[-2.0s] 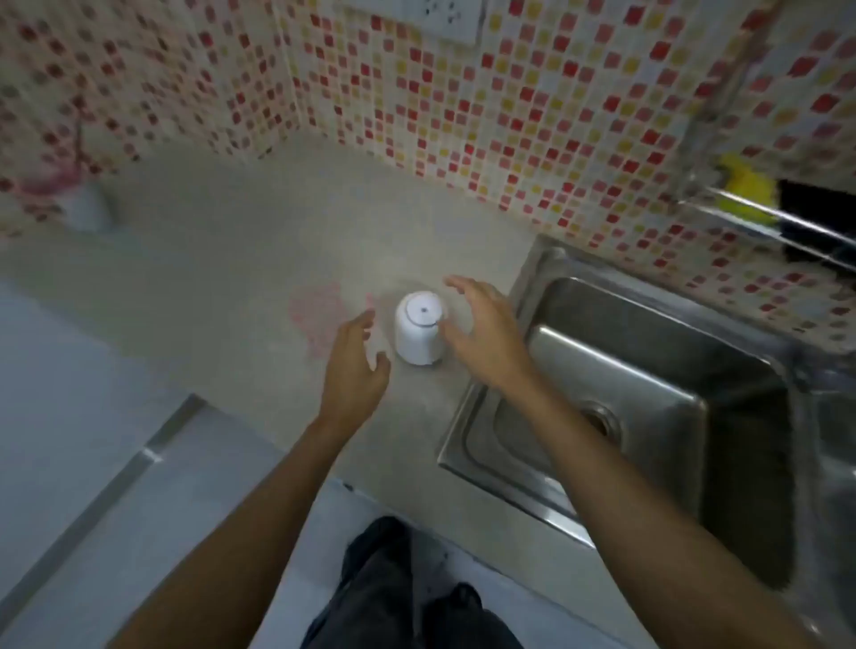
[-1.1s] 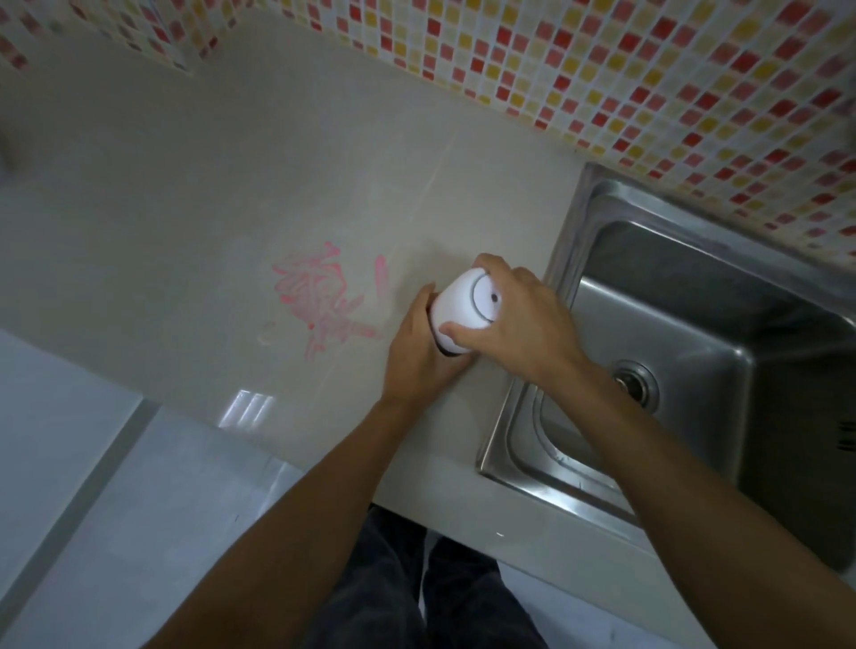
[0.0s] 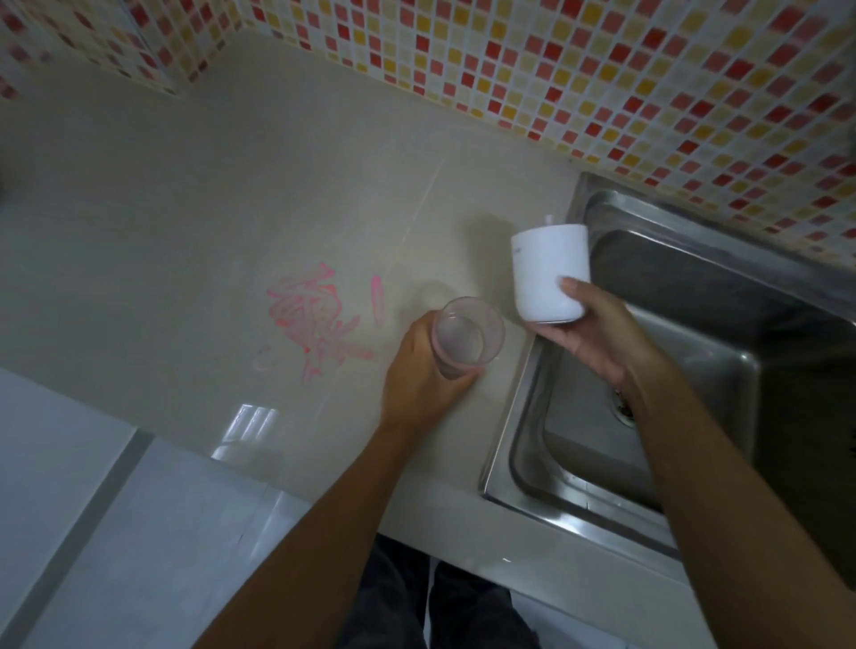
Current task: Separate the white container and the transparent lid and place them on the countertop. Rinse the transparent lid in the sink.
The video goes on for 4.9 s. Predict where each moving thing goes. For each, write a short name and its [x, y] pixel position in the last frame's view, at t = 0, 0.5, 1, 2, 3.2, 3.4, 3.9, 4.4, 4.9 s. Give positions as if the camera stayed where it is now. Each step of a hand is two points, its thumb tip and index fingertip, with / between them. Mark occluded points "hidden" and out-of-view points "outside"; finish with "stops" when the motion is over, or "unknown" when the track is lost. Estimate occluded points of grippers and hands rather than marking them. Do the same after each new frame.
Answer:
white cylindrical container: [551, 273] [512, 273] stops
transparent cup-shaped lid: [465, 336] [464, 336] [486, 357] [632, 415] outside outside outside outside outside
white stirrer stick: [548, 221] [513, 269] [519, 261] stops
left hand: [483, 369]/[444, 314] [488, 367]/[443, 312] [513, 395]/[470, 327] [607, 417]/[645, 390] outside outside outside outside outside
right hand: [556, 286]/[546, 275] [481, 306]/[522, 253] [572, 447]/[607, 411] [705, 509]/[734, 488] outside outside outside outside outside

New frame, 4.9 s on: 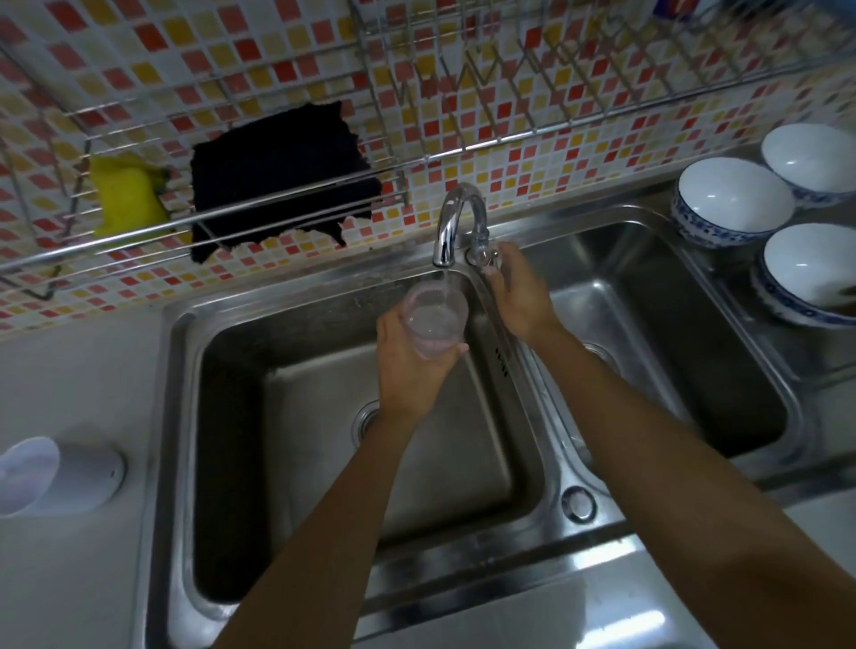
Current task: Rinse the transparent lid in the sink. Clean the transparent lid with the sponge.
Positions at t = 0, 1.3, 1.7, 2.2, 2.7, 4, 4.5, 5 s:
transparent cup-shaped lid: [435, 317] [348, 422] [307, 451] [190, 401] [161, 410] [278, 407] [262, 387] [275, 398]
yellow sponge: [128, 198] [128, 198] [128, 198] [122, 192] hidden [344, 387] [331, 359] [335, 352]
left hand: [467, 348]/[418, 303] [313, 444]/[339, 381] [316, 482]/[285, 435] [210, 426]/[147, 382] [178, 443]/[114, 383] [279, 445]/[258, 374] [288, 436]/[260, 347] [287, 436]/[260, 351]
right hand: [488, 267]/[491, 252] [522, 386]/[513, 348] [445, 421]/[450, 393] [44, 239]/outside [128, 201]/[123, 144] [364, 443]/[299, 442] [329, 409]/[289, 406] [349, 410]/[296, 407]

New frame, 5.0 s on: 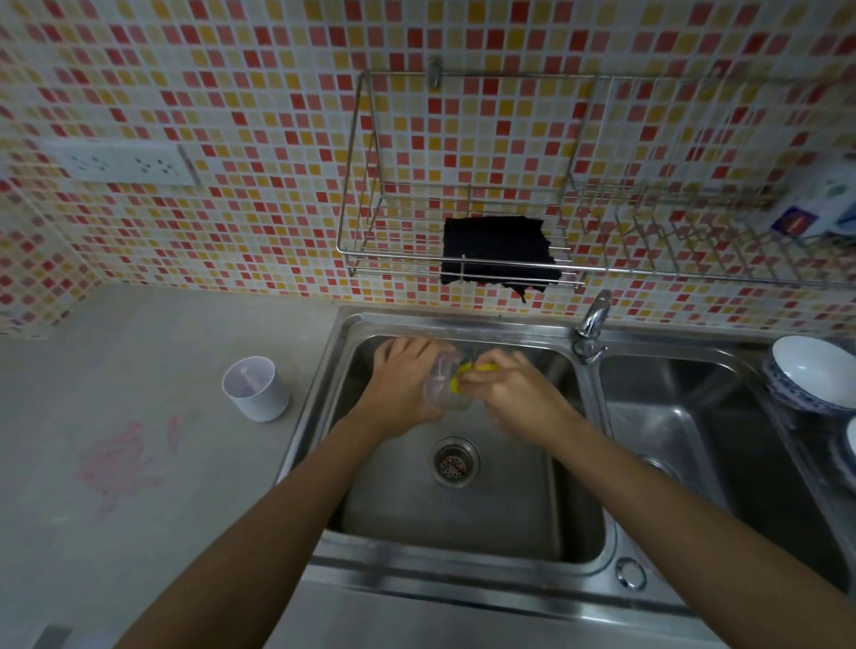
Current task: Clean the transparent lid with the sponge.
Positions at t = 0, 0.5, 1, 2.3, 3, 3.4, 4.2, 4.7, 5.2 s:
transparent cup-shaped lid: [447, 380] [443, 381] [438, 384] [432, 391] [395, 376] [381, 366] [403, 363] [438, 346] [441, 354]
yellow sponge: [471, 373] [463, 373] [463, 387] [459, 381] [429, 382] [422, 366] [436, 369] [456, 364] [452, 376]
left hand: [446, 408]/[449, 348] [435, 408]/[450, 356] [434, 414]/[447, 353] [437, 428]/[443, 362] [404, 418]/[397, 345] [379, 405]/[390, 334] [399, 396]/[418, 329] [449, 379]/[436, 317] [450, 384]/[443, 330]
right hand: [488, 408]/[457, 391] [492, 412]/[457, 390] [488, 421]/[455, 401] [481, 431]/[448, 405] [421, 423]/[400, 401] [417, 408]/[385, 384] [436, 402]/[408, 383] [464, 381]/[443, 361] [469, 389]/[447, 376]

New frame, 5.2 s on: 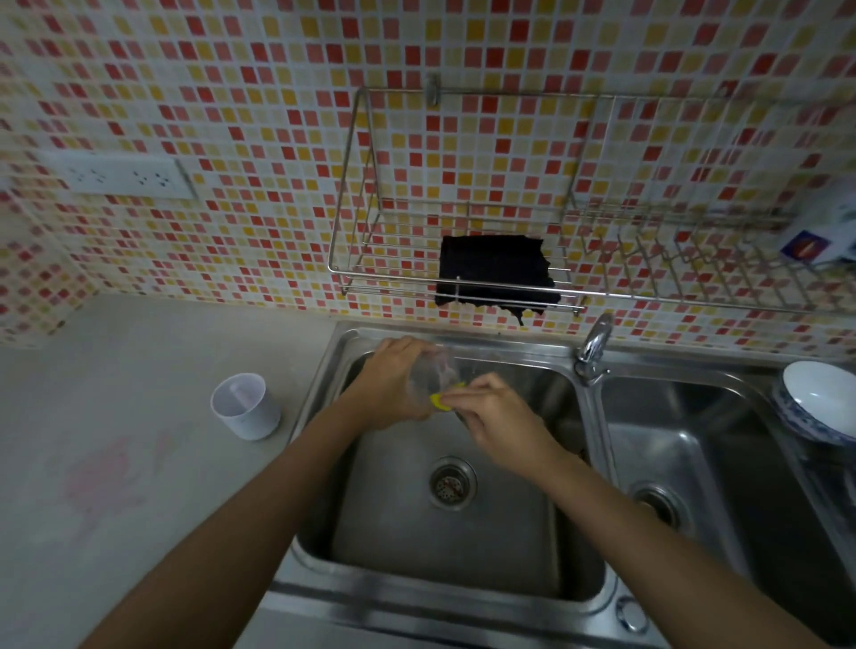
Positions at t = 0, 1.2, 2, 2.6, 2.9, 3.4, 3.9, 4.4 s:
transparent cup-shaped lid: [433, 379] [430, 366] [432, 374] [406, 382] [394, 384] [385, 378] [362, 374] [328, 370]
yellow sponge: [447, 397] [445, 372] [445, 366] [434, 397] [416, 380] [409, 370] [382, 391] [402, 258]
left hand: [441, 411]/[437, 352] [448, 414]/[430, 331] [435, 410]/[435, 335] [410, 418]/[414, 346] [405, 424]/[399, 346] [389, 415]/[394, 352] [368, 409]/[372, 346] [336, 402]/[333, 338]
right hand: [462, 415]/[439, 401] [464, 407]/[438, 382] [478, 403]/[440, 383] [454, 420]/[424, 403] [439, 408]/[407, 386] [418, 399]/[402, 385] [391, 389]/[374, 386] [408, 236]/[407, 244]

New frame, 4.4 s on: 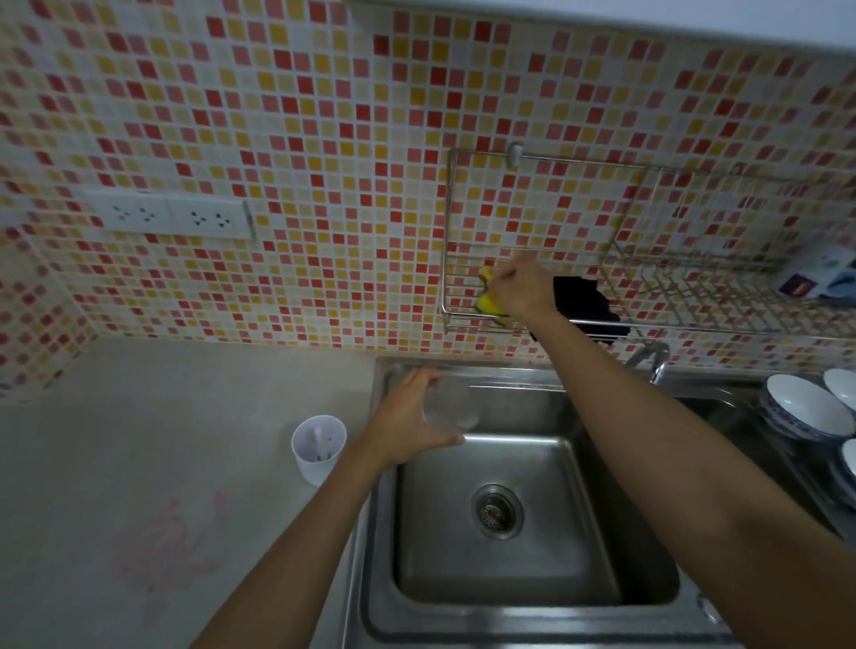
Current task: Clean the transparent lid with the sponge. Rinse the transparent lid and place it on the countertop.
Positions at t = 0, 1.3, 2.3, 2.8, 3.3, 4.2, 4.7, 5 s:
transparent cup-shaped lid: [449, 405] [618, 429] [623, 452] [614, 456] [610, 456] [554, 507] [517, 537] [519, 515]
chrome faucet handle: hidden [610, 396] [619, 396] [620, 398] [628, 393] stops
left hand: [466, 436]/[447, 375] [641, 457]/[605, 410] [649, 478]/[616, 433] [638, 480]/[606, 441] [634, 482]/[600, 438] [577, 535]/[545, 480] [523, 583]/[534, 525] [519, 549]/[540, 521]
right hand: [499, 278]/[495, 286] [612, 399]/[608, 394] [617, 396]/[606, 403] [609, 396]/[606, 401] [638, 390]/[624, 394] [619, 537]/[613, 518] [585, 574]/[591, 549] [587, 572]/[593, 546]

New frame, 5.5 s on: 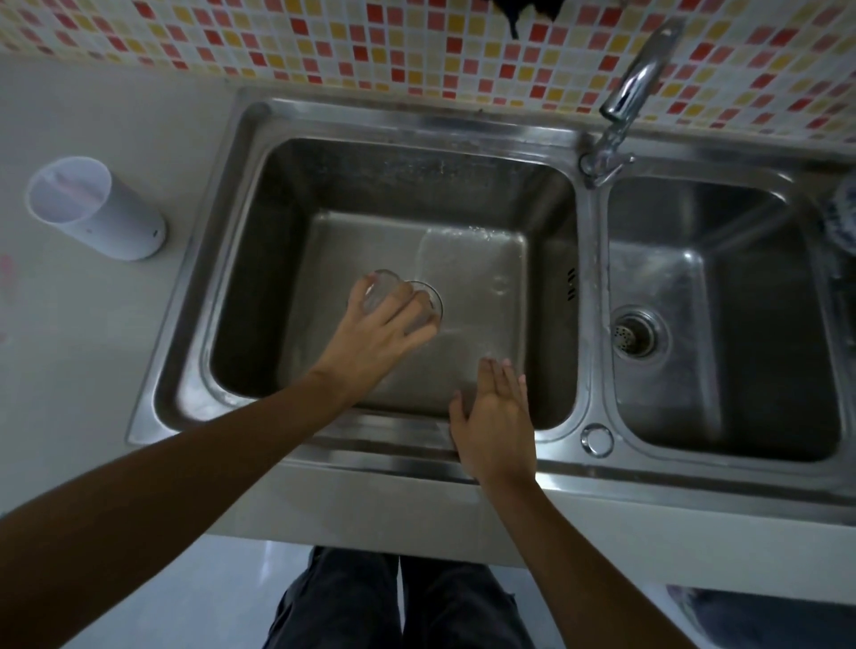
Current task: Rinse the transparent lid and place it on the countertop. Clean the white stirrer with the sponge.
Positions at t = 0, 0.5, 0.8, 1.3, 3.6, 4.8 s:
white cylindrical container: [94, 207] [94, 207] [94, 207] [94, 207] [75, 205] outside
transparent cup-shaped lid: [395, 301] [396, 321] [409, 326] [401, 320] [6, 306] [6, 306]
yellow sponge: outside outside outside outside outside [201, 44]
white stirrer stick: [72, 190] [72, 190] [72, 190] [72, 190] [63, 179] [221, 78]
left hand: [376, 344]/[423, 308] [399, 361]/[409, 297] [427, 361]/[411, 286] [432, 351]/[404, 274] [17, 147]/[41, 146] [167, 72]/[174, 60]
right hand: [458, 390]/[486, 358] [462, 391]/[493, 358] [465, 390]/[492, 359] [455, 405]/[473, 369] [53, 228]/[90, 159] [220, 54]/outside

